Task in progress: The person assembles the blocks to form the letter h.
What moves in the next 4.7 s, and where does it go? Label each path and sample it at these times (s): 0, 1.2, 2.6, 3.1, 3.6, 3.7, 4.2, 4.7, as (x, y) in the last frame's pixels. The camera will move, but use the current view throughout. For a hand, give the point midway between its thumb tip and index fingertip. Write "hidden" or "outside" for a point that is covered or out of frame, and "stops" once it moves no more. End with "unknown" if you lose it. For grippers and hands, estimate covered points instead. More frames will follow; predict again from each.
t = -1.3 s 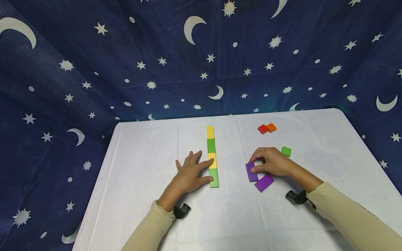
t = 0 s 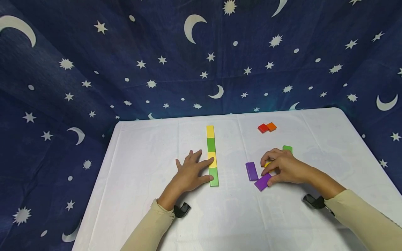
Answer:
purple rectangular block: (263, 182) (260, 165) (247, 149) (247, 152) stops
right hand: (266, 184) (259, 163) (250, 146) (249, 149) (250, 150) (250, 150) (250, 152) (251, 153)

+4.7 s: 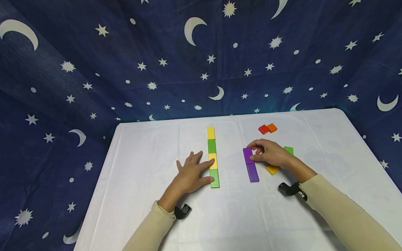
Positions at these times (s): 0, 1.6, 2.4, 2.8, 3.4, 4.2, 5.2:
golden yellow rectangular block: (273, 169) (273, 169) (273, 169) (273, 169) (273, 169) (275, 166) (267, 154)
right hand: (251, 154) (250, 157) (250, 156) (257, 150) (273, 161) (276, 168) (265, 151)

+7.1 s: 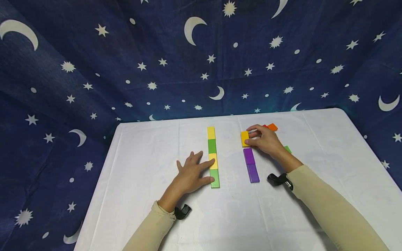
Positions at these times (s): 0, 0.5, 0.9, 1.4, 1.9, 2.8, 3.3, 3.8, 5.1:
right hand: (248, 136) (248, 136) (248, 137) (248, 139) (249, 140) (248, 141) (248, 141) (248, 141) (273, 132)

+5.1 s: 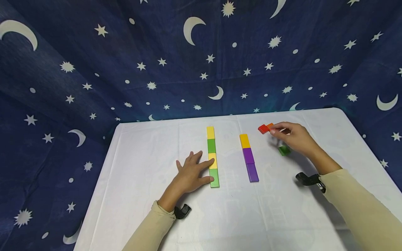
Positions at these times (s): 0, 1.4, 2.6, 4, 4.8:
golden yellow rectangular block: (244, 141) (244, 141) (245, 141) (231, 140) (229, 144)
right hand: (272, 131) (285, 149) (248, 138) (232, 136) (230, 143)

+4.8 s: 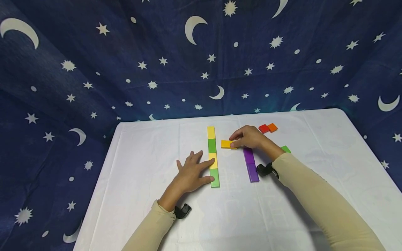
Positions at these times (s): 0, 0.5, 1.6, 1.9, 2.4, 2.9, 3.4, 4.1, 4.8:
golden yellow rectangular block: (229, 144) (229, 143) (223, 140) stops
right hand: (231, 143) (232, 144) (227, 138) (227, 138) (226, 138) (227, 138) (228, 138) (228, 138) (236, 130)

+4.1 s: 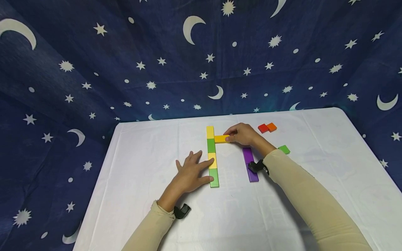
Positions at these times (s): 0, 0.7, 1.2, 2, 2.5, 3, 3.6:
red square block: (263, 128) (263, 128) (263, 128) (263, 128) (264, 129) (256, 128) (242, 135)
right hand: (227, 137) (235, 130) (259, 120) (267, 126) (267, 127) (257, 127) (245, 133)

